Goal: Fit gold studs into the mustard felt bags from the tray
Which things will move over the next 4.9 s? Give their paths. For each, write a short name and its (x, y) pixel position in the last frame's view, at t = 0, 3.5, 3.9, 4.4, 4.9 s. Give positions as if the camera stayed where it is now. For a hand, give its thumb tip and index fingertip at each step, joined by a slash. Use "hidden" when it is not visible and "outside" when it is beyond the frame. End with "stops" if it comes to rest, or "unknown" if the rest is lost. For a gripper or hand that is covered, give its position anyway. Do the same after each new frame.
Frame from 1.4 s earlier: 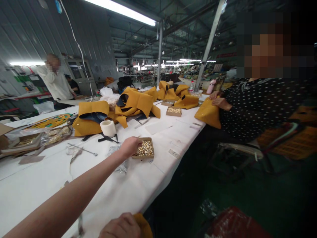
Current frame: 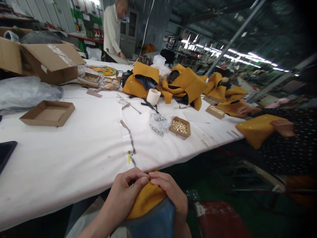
mustard felt bag with blue lining: (148, 208) (145, 164) (143, 172) (142, 188) (132, 181)
left hand: (150, 177)/(150, 184) (127, 176)/(129, 174) (117, 180)/(128, 175) (102, 186)/(117, 175) (97, 164)/(109, 160)
right hand: (160, 187)/(152, 184) (162, 118)/(162, 118) (166, 112)/(165, 113) (136, 158)/(132, 161) (121, 161)/(117, 163)

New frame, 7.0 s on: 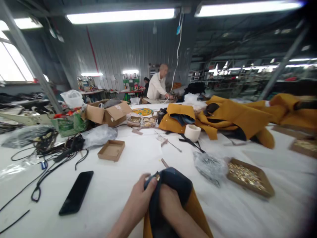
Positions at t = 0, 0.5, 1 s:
mustard felt bag with blue lining: (171, 205) (174, 209) (176, 214)

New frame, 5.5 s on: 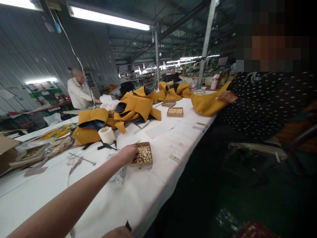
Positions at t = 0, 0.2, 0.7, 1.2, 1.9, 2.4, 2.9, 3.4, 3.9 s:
small gold stud: hidden hidden (129, 171) outside outside hidden hidden hidden hidden
left hand: (136, 155)/(136, 156) (135, 156)/(134, 158) (127, 175)/(130, 171) outside outside outside unknown

